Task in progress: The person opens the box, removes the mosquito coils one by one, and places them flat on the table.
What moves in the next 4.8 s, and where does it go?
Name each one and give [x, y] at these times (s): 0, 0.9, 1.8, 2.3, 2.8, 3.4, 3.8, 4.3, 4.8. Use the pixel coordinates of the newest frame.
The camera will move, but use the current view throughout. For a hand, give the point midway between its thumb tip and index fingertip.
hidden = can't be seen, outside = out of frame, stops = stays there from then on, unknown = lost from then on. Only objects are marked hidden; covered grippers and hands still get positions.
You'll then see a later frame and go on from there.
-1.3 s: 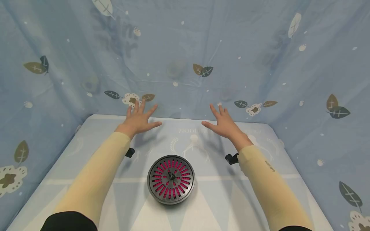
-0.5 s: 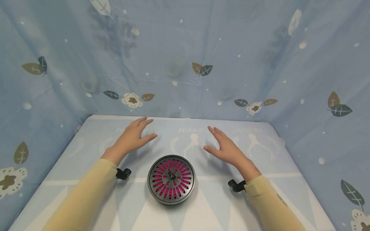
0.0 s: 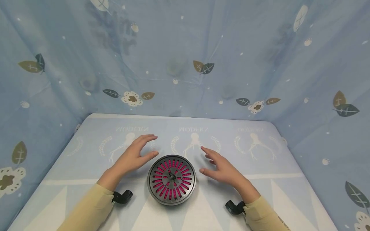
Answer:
black slotted round lid: [172, 179] [173, 180] [173, 180] [171, 175] [154, 159] [129, 146] [124, 146] stops
left hand: [155, 146] [168, 171] [171, 176] [167, 172] [149, 156] [125, 142] [120, 141] [118, 142] [120, 139]
right hand: [199, 159] [189, 182] stops

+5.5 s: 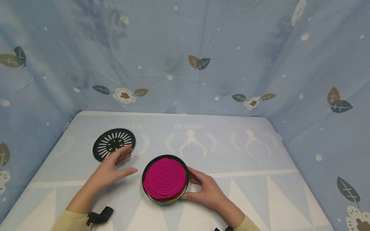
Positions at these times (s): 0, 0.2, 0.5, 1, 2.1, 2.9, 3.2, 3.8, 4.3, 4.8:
left hand: [132, 158] [136, 163] [141, 173] [145, 180] stops

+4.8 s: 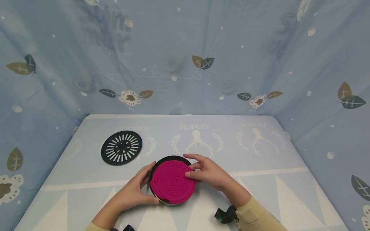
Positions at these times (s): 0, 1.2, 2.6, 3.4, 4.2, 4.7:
magenta mosquito coil: [174, 181] [192, 156] [204, 131] stops
right hand: [183, 165] [200, 147] [212, 126] [211, 125] [215, 125] [216, 126]

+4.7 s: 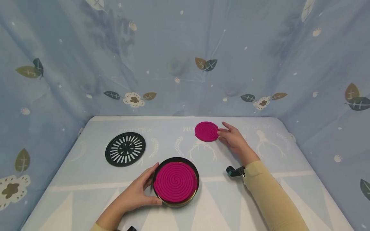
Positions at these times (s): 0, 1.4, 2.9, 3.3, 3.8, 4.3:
right hand: [219, 128] [218, 128] [186, 155] [180, 162] [177, 166] [177, 166]

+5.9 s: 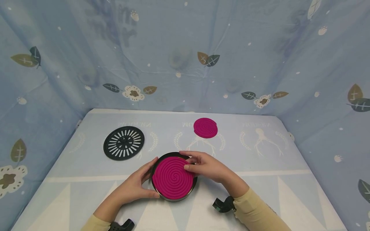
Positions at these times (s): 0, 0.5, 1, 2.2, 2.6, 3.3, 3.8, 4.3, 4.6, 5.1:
magenta mosquito coil: [173, 177] [173, 177] [173, 175] [200, 146] [209, 142] [220, 136] [227, 132] [232, 129] stops
right hand: [181, 161] [181, 165] [184, 161] [211, 140] [221, 137] [231, 133] [238, 130] [243, 128] stops

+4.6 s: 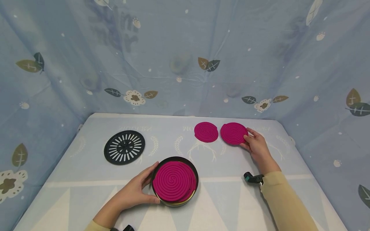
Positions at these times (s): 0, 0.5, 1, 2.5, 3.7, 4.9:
right hand: [245, 132] [245, 131] [244, 131] [242, 130] [197, 150] [179, 169]

